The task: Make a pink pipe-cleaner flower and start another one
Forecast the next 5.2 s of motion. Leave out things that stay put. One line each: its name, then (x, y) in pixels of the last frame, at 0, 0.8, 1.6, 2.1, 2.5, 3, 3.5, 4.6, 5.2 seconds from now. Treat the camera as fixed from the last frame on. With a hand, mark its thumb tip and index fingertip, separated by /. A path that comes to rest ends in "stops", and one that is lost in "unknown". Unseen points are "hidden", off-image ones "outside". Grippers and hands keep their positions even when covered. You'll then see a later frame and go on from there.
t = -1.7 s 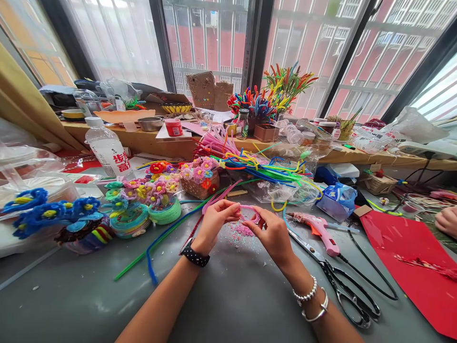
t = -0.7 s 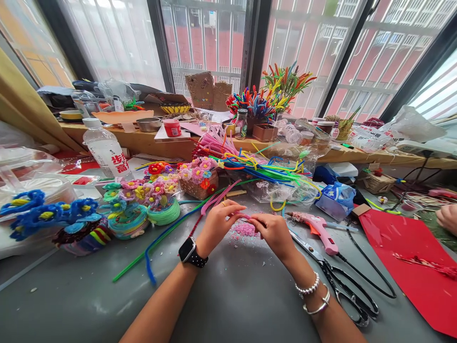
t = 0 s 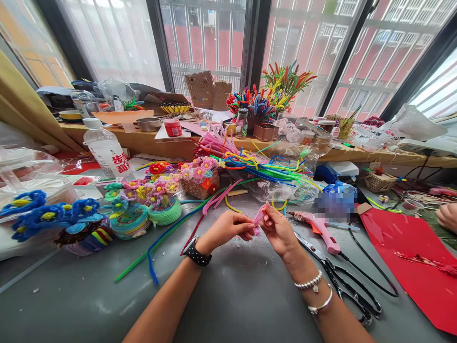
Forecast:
folded pink pipe-cleaner bunch: (258, 219) (257, 221) hidden hidden (235, 215) (236, 213) (236, 212) (234, 209) (232, 210)
pink pipe cleaner: (215, 198) (215, 198) (215, 198) (216, 195) (250, 212) (261, 221) (254, 218) (248, 212) (247, 214)
left hand: (258, 227)/(256, 234) (258, 233)/(257, 240) (207, 210)/(203, 207) (206, 204)/(201, 208) (238, 212)/(237, 216) (241, 220)/(247, 219) (243, 212)/(245, 214) (240, 210)/(242, 201) (238, 209)/(242, 209)
right hand: (267, 204)/(266, 212) (262, 208)/(258, 213) (254, 210)/(247, 214) (253, 211)/(247, 216) (257, 209)/(251, 207) (268, 203)/(262, 204) (259, 210)/(256, 211) (257, 214)/(249, 210) (253, 216)/(247, 212)

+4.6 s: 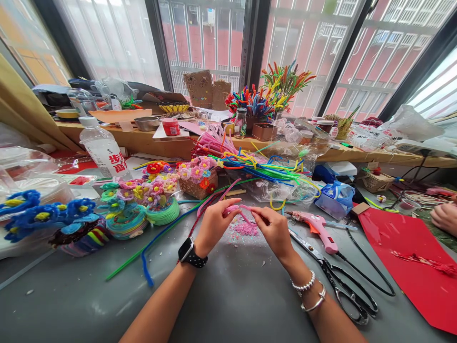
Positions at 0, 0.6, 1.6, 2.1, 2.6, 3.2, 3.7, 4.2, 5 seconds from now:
folded pink pipe-cleaner bunch: (232, 209) (230, 210) (225, 206) (234, 213) (245, 225) (245, 225) (245, 225) (246, 225) (216, 192)
left hand: (238, 210)/(240, 200) (236, 209)/(240, 209) (236, 207)/(234, 211) (240, 208)/(241, 218) (246, 221)/(243, 216) (251, 223)/(248, 220) (249, 223)/(247, 222) (252, 224)/(249, 225) (216, 201)/(217, 194)

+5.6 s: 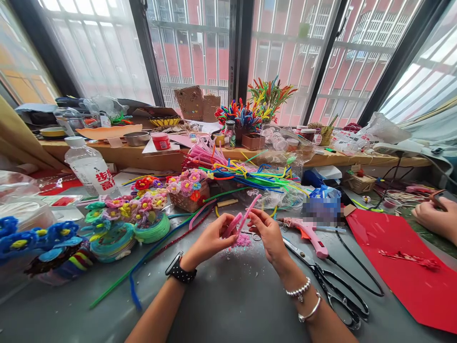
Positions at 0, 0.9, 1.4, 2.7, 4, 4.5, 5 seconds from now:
folded pink pipe-cleaner bunch: (233, 225) (226, 215) (224, 214) (218, 213) (237, 230) (238, 229) (237, 235)
pink pipe cleaner: (248, 212) (244, 231) (243, 230) (232, 228) hidden hidden hidden
left hand: (241, 237)/(240, 227) (235, 225)/(229, 217) (233, 223)/(227, 215) (228, 219)/(220, 216) (244, 236)/(242, 231) (243, 236)/(246, 234) (243, 238)/(250, 241)
right hand: (251, 215)/(248, 211) (259, 210)/(252, 212) (249, 218)/(245, 219) (238, 234)/(232, 228) (246, 224)/(246, 220) (244, 225)/(241, 222) (243, 227)/(238, 212)

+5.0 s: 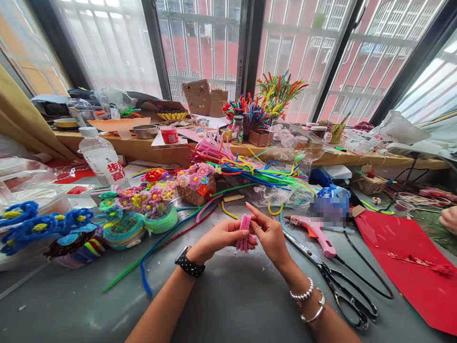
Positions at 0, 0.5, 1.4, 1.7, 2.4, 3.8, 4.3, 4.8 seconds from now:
folded pink pipe-cleaner bunch: (244, 230) (243, 230) (195, 201) (196, 202) (227, 202) (210, 198) (219, 202) (228, 204)
pink pipe cleaner: (205, 209) (205, 209) (205, 209) (212, 206) (254, 201) (252, 209) (250, 211) (252, 208)
left hand: (251, 233)/(257, 235) (251, 234)/(256, 239) (192, 213)/(195, 207) (198, 214)/(197, 207) (236, 214)/(235, 206) (224, 203)/(219, 201) (233, 208)/(228, 205) (234, 206)/(236, 209)
right hand: (251, 222)/(246, 207) (249, 222)/(242, 211) (239, 235)/(233, 226) (239, 234)/(234, 227) (249, 217)/(246, 211) (268, 206)/(268, 213) (255, 216)/(259, 204) (260, 214)/(254, 215)

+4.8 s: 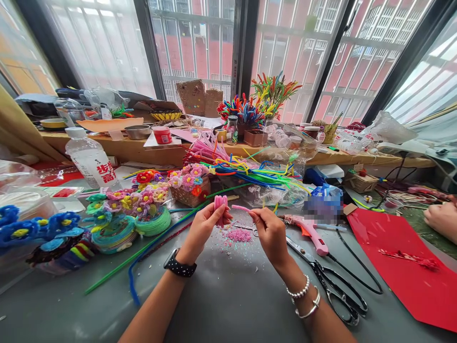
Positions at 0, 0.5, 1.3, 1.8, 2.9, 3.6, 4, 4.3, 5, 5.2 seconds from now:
folded pink pipe-cleaner bunch: (221, 205) (232, 215) (235, 220) (236, 219) (244, 219) (250, 216) (236, 225) (232, 218) (237, 224) (239, 225)
pink pipe cleaner: (241, 209) (244, 220) hidden hidden hidden hidden hidden hidden hidden hidden
left hand: (226, 207)/(229, 210) (239, 220)/(240, 225) (237, 219)/(238, 229) (237, 219)/(236, 231) (246, 229)/(248, 240) (233, 215)/(234, 226) (243, 221)/(242, 237) (238, 218)/(236, 230) (236, 228)/(234, 239) (238, 229)/(237, 237)
right hand: (253, 215)/(247, 216) (245, 217)/(242, 228) (241, 221)/(239, 233) (243, 218)/(240, 227) (253, 218)/(248, 213) (261, 212)/(254, 207) (243, 224)/(237, 221) (242, 223)/(240, 224) (237, 234)/(226, 221) (240, 230)/(233, 222)

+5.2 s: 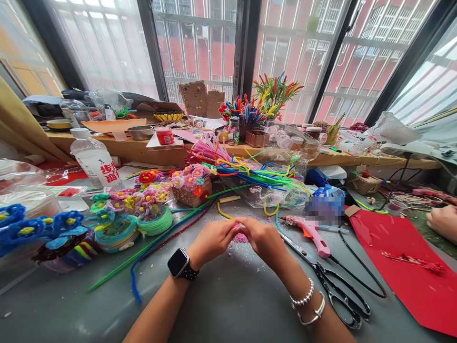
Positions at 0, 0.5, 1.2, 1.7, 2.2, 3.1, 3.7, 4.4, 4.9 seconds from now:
folded pink pipe-cleaner bunch: (240, 226) (240, 224) (245, 234) (238, 234) (229, 232) (227, 215) stops
left hand: (239, 229)/(239, 237) (240, 225)/(239, 228) (244, 232)/(244, 240) (240, 228)/(232, 245) (230, 219)/(233, 239) (240, 224)/(237, 230) (237, 223)/(233, 228) (238, 223)/(239, 219) (239, 230)/(235, 234)
right hand: (241, 230)/(234, 223) (243, 226)/(241, 227) (248, 225)/(251, 240) (236, 241)/(243, 243) (240, 233)/(244, 237) (239, 230)/(245, 238) (236, 234)/(236, 238) (236, 232)/(237, 238) (238, 236)/(240, 245)

